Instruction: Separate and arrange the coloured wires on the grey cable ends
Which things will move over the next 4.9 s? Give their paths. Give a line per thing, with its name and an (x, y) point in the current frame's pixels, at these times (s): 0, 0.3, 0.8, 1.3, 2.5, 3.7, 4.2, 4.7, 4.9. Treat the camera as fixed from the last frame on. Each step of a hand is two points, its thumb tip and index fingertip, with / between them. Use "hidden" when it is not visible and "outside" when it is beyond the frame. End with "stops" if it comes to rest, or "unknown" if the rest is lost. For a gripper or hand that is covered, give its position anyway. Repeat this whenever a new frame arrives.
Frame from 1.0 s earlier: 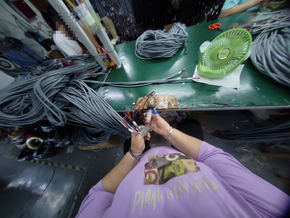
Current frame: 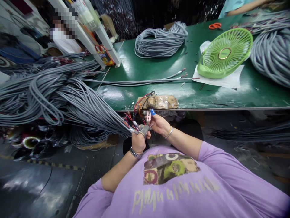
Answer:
right hand: (150, 107)/(148, 115) (150, 107)/(147, 115) (152, 108)/(147, 115) (152, 109)/(148, 116) (151, 107)/(146, 114) (153, 121)/(149, 123) (147, 129)/(150, 128) (155, 115)/(151, 122) (152, 111)/(149, 119)

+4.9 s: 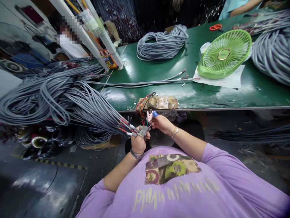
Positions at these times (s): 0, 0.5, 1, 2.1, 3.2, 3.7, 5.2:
left hand: (146, 127)/(147, 133) (148, 130)/(149, 136) (149, 133)/(149, 139) (146, 129)/(148, 136) (145, 130)/(147, 135) (146, 127)/(147, 131) (154, 135)/(154, 141)
right hand: (153, 111)/(150, 119) (150, 127)/(151, 126) (151, 129)/(152, 129) (154, 112)/(153, 119) (155, 107)/(147, 115) (152, 111)/(153, 118) (149, 129)/(151, 129)

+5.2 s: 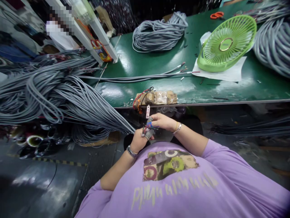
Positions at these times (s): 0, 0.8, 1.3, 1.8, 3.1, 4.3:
left hand: (152, 132)/(152, 137) (148, 132)/(149, 137) (142, 127)/(145, 131) (143, 126)/(145, 129) (142, 126)/(144, 131) (145, 125)/(146, 128)
right hand: (147, 126)/(149, 126) (146, 128)/(148, 128) (145, 125)/(147, 125) (146, 124)/(148, 124) (146, 128)/(149, 127) (148, 108)/(147, 115)

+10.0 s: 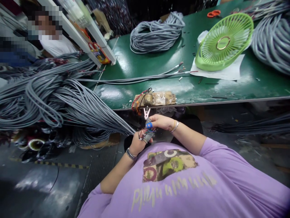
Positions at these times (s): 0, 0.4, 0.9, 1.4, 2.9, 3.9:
left hand: (152, 134)/(152, 140) (145, 129)/(148, 132) (145, 124)/(148, 126) (146, 126)/(149, 130) (143, 128)/(147, 131) unknown
right hand: (146, 127)/(149, 127) (150, 113)/(148, 120) (149, 105)/(143, 114) (152, 104)/(144, 113) (154, 114)/(152, 121) unknown

